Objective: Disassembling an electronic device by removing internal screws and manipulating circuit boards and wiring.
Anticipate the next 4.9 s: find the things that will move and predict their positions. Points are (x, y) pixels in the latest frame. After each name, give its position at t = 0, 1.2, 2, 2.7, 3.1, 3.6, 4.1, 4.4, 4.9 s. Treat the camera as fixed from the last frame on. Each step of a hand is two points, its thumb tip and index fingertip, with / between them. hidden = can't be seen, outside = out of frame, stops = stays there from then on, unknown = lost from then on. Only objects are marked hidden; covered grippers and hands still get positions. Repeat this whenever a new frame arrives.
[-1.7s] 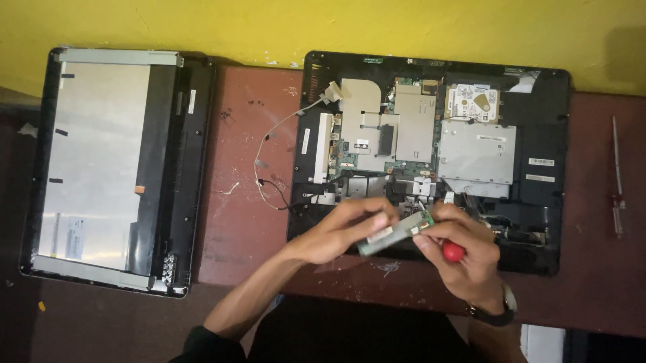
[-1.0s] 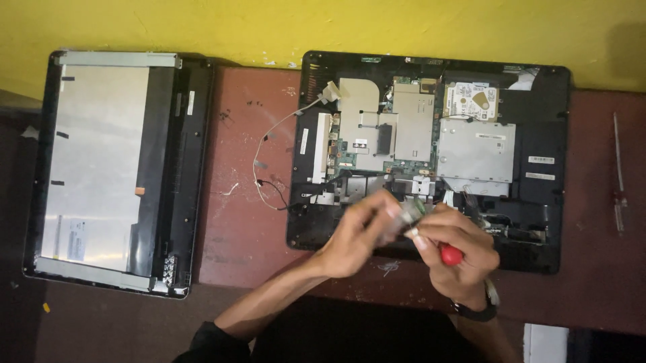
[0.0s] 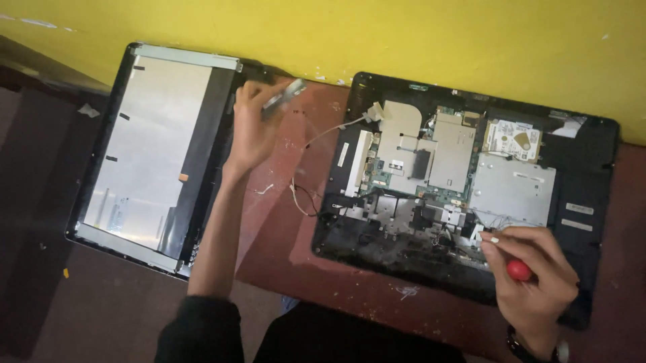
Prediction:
narrow green and silver circuit board: (284, 97) (299, 96) stops
orange and red screwdriver: (518, 269) (517, 268) (524, 271) (519, 266) (520, 269) (512, 267) (457, 279) outside (621, 240)
thin gray cable with white connectors: (482, 232) (486, 231) (492, 233) (489, 229) (488, 232) (454, 235) (418, 239) (391, 239) (419, 258)
left hand: (287, 103)/(290, 82) (289, 115)/(296, 110) (266, 103)/(270, 101) (287, 107)/(293, 111) (293, 109)/(298, 107) (296, 100)/(301, 92) (406, 243)/(411, 239) (368, 229)/(368, 228) (398, 269)/(414, 261)
right hand: (484, 241)/(492, 241) (485, 237)/(491, 236) (492, 241)/(499, 241) (487, 238)/(494, 235) (488, 238)/(495, 240) (480, 239)/(483, 236) (414, 264)/(423, 242) outside (614, 253)/(622, 251)

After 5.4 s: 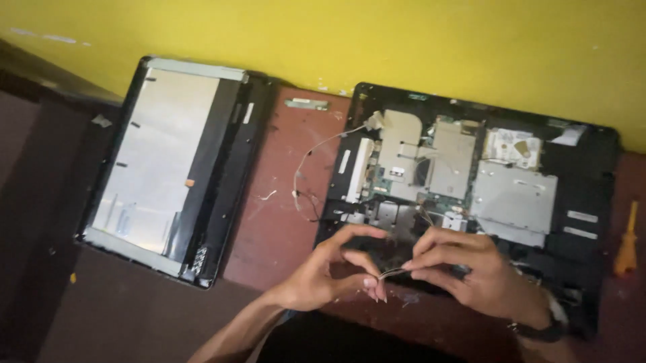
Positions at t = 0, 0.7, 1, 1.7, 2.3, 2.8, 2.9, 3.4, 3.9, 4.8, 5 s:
thin gray cable with white connectors: (394, 271) (425, 257) (423, 269) (436, 270) (433, 280) (426, 283) (427, 278) (427, 263) (418, 262) (424, 256) (422, 256)
left hand: (375, 282)/(387, 236) (414, 263)/(440, 246) (420, 274)/(436, 282) (408, 283)/(421, 281) (417, 289)/(430, 285) (423, 298)/(429, 286) (422, 284)/(431, 276) (422, 267)/(410, 268) (414, 271)/(417, 251) (417, 263)/(425, 245) (416, 263)/(427, 248)
right hand: (414, 277)/(406, 269) (433, 285)/(432, 272) (436, 273)/(428, 256) (425, 281)/(407, 280) (434, 293)/(424, 267) (430, 293)/(430, 286) (433, 286)/(432, 276) (433, 271)/(435, 264) (427, 271)/(424, 258) (427, 261)/(429, 248) (425, 262)/(429, 249)

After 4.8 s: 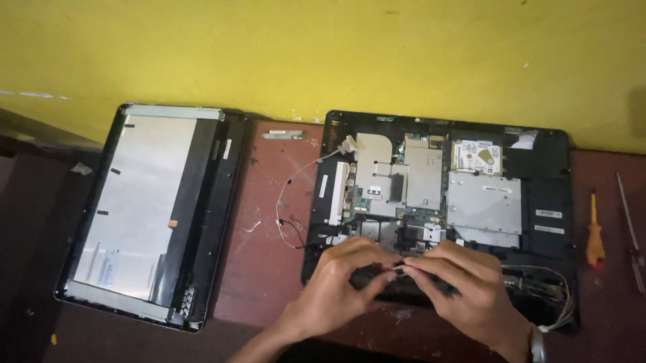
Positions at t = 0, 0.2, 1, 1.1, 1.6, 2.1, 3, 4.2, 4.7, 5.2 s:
thin gray cable with white connectors: (402, 268) (400, 269) (387, 271) (382, 264) (409, 282) (399, 271) (391, 245) (395, 239) (391, 237) (373, 271)
left hand: (396, 276)/(401, 258) (395, 276)/(403, 260) (375, 276)/(377, 271) (371, 267)/(374, 264) (408, 296)/(411, 289) (381, 285)/(385, 284) (376, 263)/(379, 269) (384, 249)/(389, 249) (379, 246)/(382, 245) (370, 246)/(372, 243)
right hand: (407, 273)/(406, 260) (405, 275)/(406, 261) (413, 272)/(410, 258) (408, 274)/(401, 253) (416, 294)/(416, 285) (411, 275)/(402, 253) (414, 257)/(413, 254) (392, 272)/(397, 268) (379, 286)/(387, 281) (349, 352)/(346, 344)

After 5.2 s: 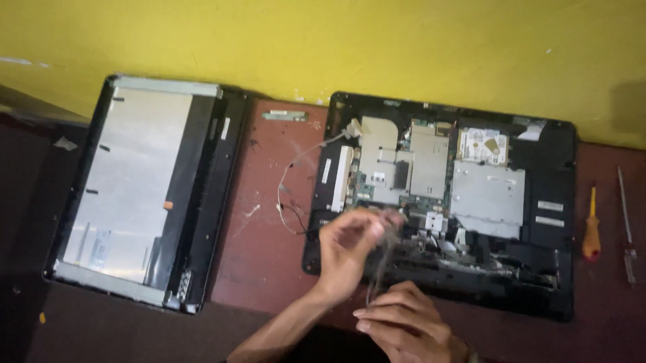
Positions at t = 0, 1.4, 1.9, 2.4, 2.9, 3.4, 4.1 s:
thin gray cable with white connectors: (385, 252) (421, 249) (420, 228) (413, 240) (412, 241) (413, 240) (405, 245)
left hand: (382, 227)/(385, 223) (392, 265)/(381, 221) (393, 218)/(402, 203) (403, 222)/(408, 216) (410, 242)/(405, 214) (395, 231)/(403, 223) (417, 245)/(394, 211)
right hand: (357, 330)/(355, 322) (449, 209)/(458, 208) (453, 215)/(465, 211) (431, 225)/(440, 213) (431, 223)/(439, 220) (429, 226)/(439, 222) (424, 225)/(430, 220)

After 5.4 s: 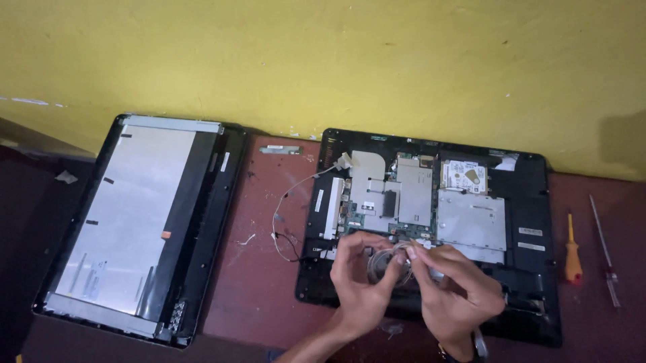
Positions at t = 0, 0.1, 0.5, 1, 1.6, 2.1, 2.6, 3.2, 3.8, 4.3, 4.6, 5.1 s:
thin gray cable with white connectors: (389, 264) (387, 266) (398, 267) (402, 267) (411, 274) (410, 274) (404, 269) (401, 267) (392, 274) (400, 259) (395, 251) (393, 244)
left hand: (399, 255)/(381, 242) (403, 256)/(396, 250) (400, 251)/(398, 245) (391, 249)/(395, 237) (399, 253)/(401, 236) (403, 257)/(411, 242) (396, 250)/(405, 243) (400, 266)/(405, 242) (406, 266)/(396, 260) (389, 233)/(391, 221) (354, 192)/(350, 186) (393, 237)/(399, 228)
right hand: (409, 252)/(419, 244) (409, 254)/(416, 247) (410, 253)/(418, 249) (419, 248)/(427, 247) (424, 252)/(431, 250) (413, 255)/(425, 250) (417, 253)/(423, 250) (414, 258)/(420, 249) (405, 258)/(412, 249) (406, 250)/(409, 243) stops

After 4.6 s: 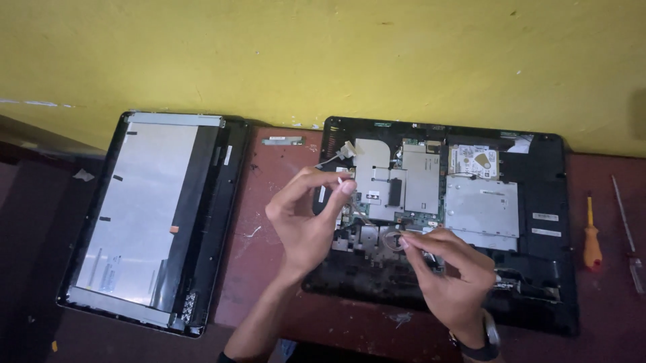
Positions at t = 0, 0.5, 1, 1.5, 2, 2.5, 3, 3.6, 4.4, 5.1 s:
thin gray cable with white connectors: (395, 242) (392, 236) (387, 238) (388, 230) (390, 235) (388, 239) (382, 236) (384, 240) (381, 243) (400, 236)
left hand: (349, 184)/(344, 177) (391, 229)/(397, 219) (388, 232)/(392, 224) (391, 230)/(396, 211) (395, 232)/(395, 225) (396, 246)/(394, 229) (395, 240)/(392, 228) (376, 222)/(381, 223) (390, 241)/(387, 231) (389, 244)/(395, 225)
right hand: (401, 245)/(405, 233) (404, 244)/(408, 232) (398, 242)/(403, 231) (398, 242)/(403, 233) (401, 241)/(403, 234) (402, 242)/(405, 233) (398, 242)/(401, 231) (405, 237)/(411, 231) (401, 253)/(410, 238) (454, 227)/(454, 217)

